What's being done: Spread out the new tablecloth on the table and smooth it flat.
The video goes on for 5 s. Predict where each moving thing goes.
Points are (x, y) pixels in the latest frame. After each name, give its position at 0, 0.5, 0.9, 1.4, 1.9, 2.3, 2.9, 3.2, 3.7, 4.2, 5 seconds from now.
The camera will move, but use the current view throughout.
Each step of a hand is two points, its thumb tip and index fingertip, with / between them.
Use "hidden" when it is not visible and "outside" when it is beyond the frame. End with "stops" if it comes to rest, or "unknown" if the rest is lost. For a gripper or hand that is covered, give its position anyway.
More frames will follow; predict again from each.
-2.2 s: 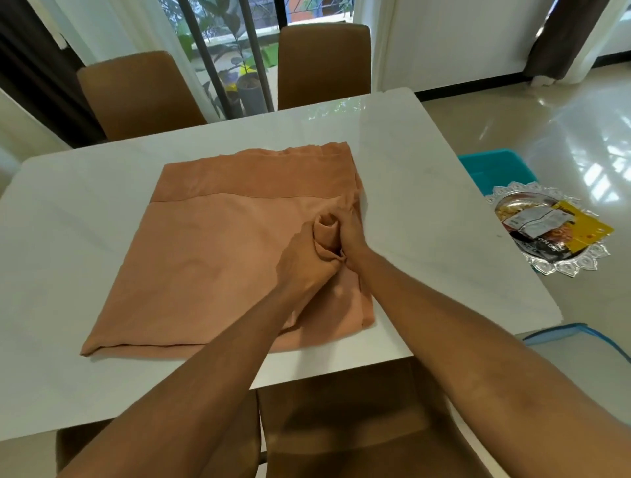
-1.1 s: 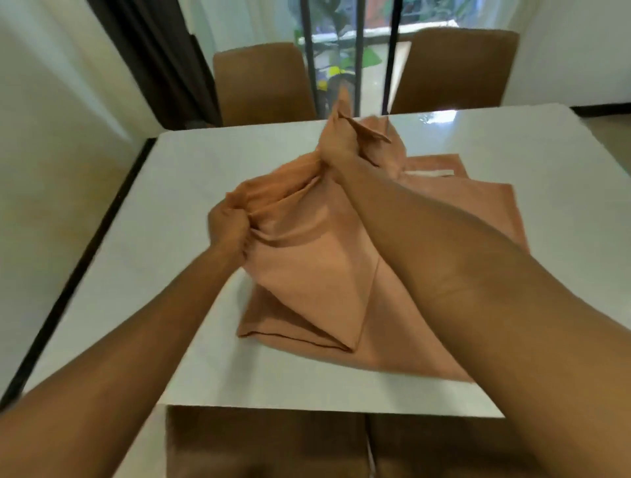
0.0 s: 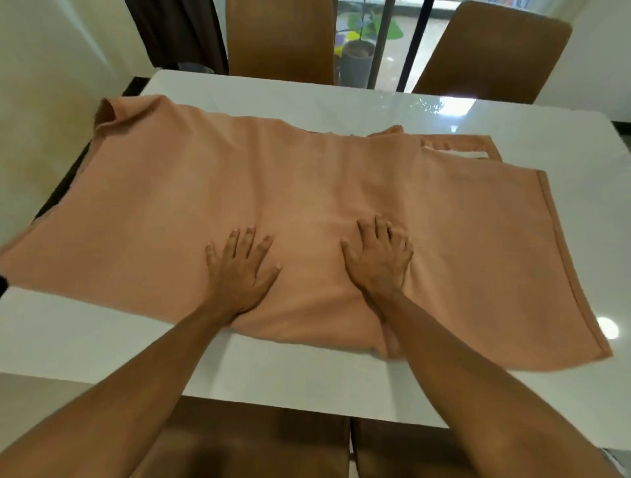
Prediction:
peach-orange tablecloth: (306, 232) (295, 230) (307, 236) (255, 219) (208, 232) (248, 224) (248, 235) (249, 240) (247, 249) (246, 263) (156, 295)
left hand: (277, 264)/(269, 235) (351, 269)/(316, 251) (288, 289)/(281, 255) (278, 262)/(258, 236) (265, 253)/(232, 244) (294, 278)/(255, 256) (214, 296)/(213, 261) (235, 292)/(217, 255) (180, 320)/(164, 296) (82, 374)/(61, 375) (75, 428)/(78, 402)
right hand: (347, 243)/(363, 226) (355, 202)/(358, 191) (364, 251)/(391, 229) (295, 188)/(306, 165) (225, 197)/(221, 179) (321, 186)/(322, 169) (298, 234)/(316, 213) (289, 206)/(301, 184) (277, 260)/(293, 247) (90, 377)/(79, 362) (86, 372)/(78, 374)

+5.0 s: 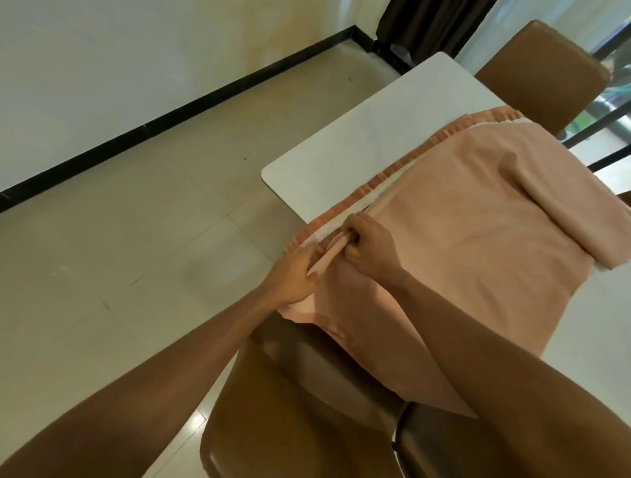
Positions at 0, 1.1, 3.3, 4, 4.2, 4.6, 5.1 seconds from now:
peach-orange tablecloth: (454, 232) (542, 295) (541, 286) (564, 282) (558, 286) (577, 292) (565, 286)
left hand: (321, 270)/(324, 254) (580, 426)/(600, 433) unknown
right hand: (349, 241)/(347, 239) (611, 384)/(590, 374) outside outside outside outside outside

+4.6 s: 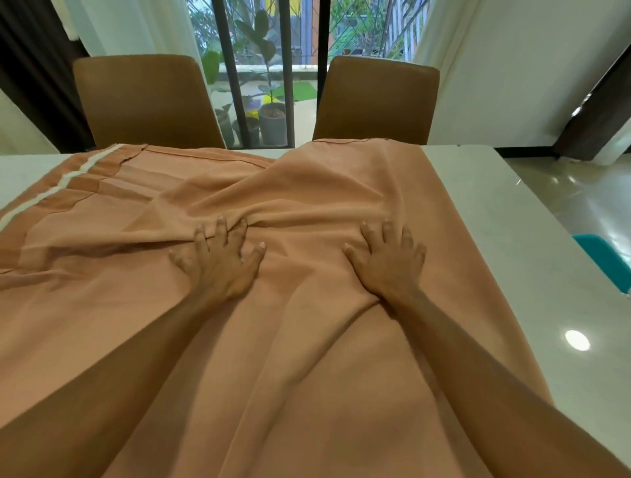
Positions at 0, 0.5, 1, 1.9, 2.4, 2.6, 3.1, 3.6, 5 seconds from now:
peach-orange tablecloth: (286, 286) (288, 279) (259, 323) (213, 422) (228, 431) (239, 412) (163, 436) outside outside
left hand: (263, 244)/(241, 221) (234, 194)/(216, 175) (203, 377)/(206, 346) outside outside outside outside outside outside
right hand: (347, 247)/(365, 226) (319, 188)/(334, 183) (312, 381)/(314, 338) outside outside outside outside outside outside

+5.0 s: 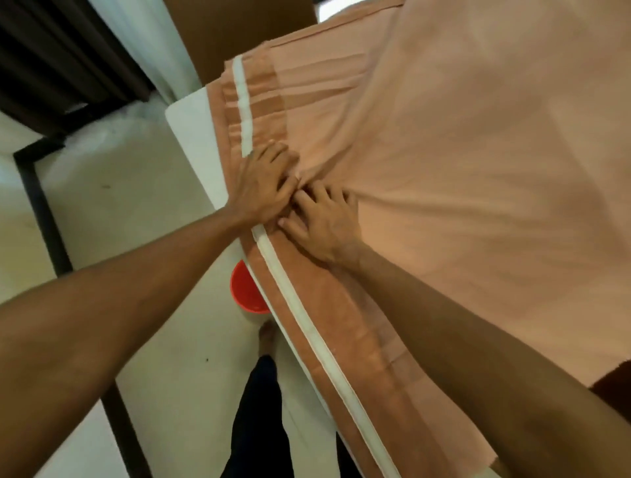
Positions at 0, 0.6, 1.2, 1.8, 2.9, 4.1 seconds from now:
peach-orange tablecloth: (454, 187) (365, 135) (362, 177) (389, 236) (321, 142) (291, 138)
left hand: (294, 173)/(293, 160) (232, 139)/(238, 116) (228, 185)/(232, 169) (263, 271)/(255, 266) (160, 130)/(168, 136) (136, 54)/(143, 62)
right hand: (285, 218)/(299, 195) (237, 144)/(253, 125) (326, 234)/(345, 221) (331, 330)/(362, 304) (175, 149)/(194, 124) (172, 129)/(166, 129)

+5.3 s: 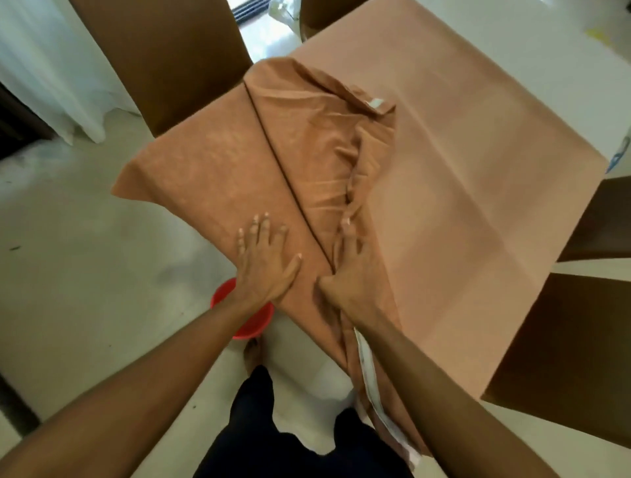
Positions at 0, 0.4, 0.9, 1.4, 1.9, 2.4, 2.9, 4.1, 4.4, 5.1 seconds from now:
peach-orange tablecloth: (375, 197) (410, 212) (439, 237) (447, 254) (422, 264) (441, 266) (478, 249) (370, 161) (363, 140) (381, 136)
left hand: (298, 257)/(283, 229) (335, 289)/(311, 261) (397, 352)/(379, 315) (400, 382)/(381, 344) (410, 416)/(379, 346) (414, 424)/(381, 345) (393, 394)/(369, 350) (306, 113)/(282, 96) (308, 103)/(283, 91) (359, 91)/(338, 79)
right hand: (323, 273)/(348, 219) (385, 275)/(374, 237) (434, 327)/(452, 274) (447, 365)/(434, 365) (437, 448)/(420, 418) (491, 444)/(487, 432) (594, 280)/(610, 284) (321, 120)/(322, 77) (329, 82)/(325, 76) (375, 86)/(365, 71)

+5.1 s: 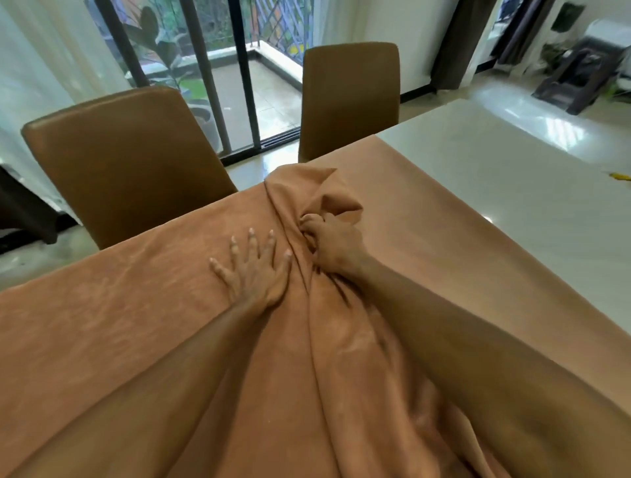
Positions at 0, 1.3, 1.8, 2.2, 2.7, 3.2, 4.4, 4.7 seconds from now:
peach-orange tablecloth: (315, 306) (394, 348) (448, 354) (489, 360) (430, 357) outside outside (291, 443)
left hand: (286, 250)/(270, 231) (416, 382)/(391, 335) outside/(562, 433) outside/(565, 433) outside/(402, 443) outside outside (82, 472)/(87, 414)
right hand: (309, 246)/(302, 226) (610, 319)/(603, 277) outside outside outside/(462, 447) outside outside (116, 474)/(155, 418)

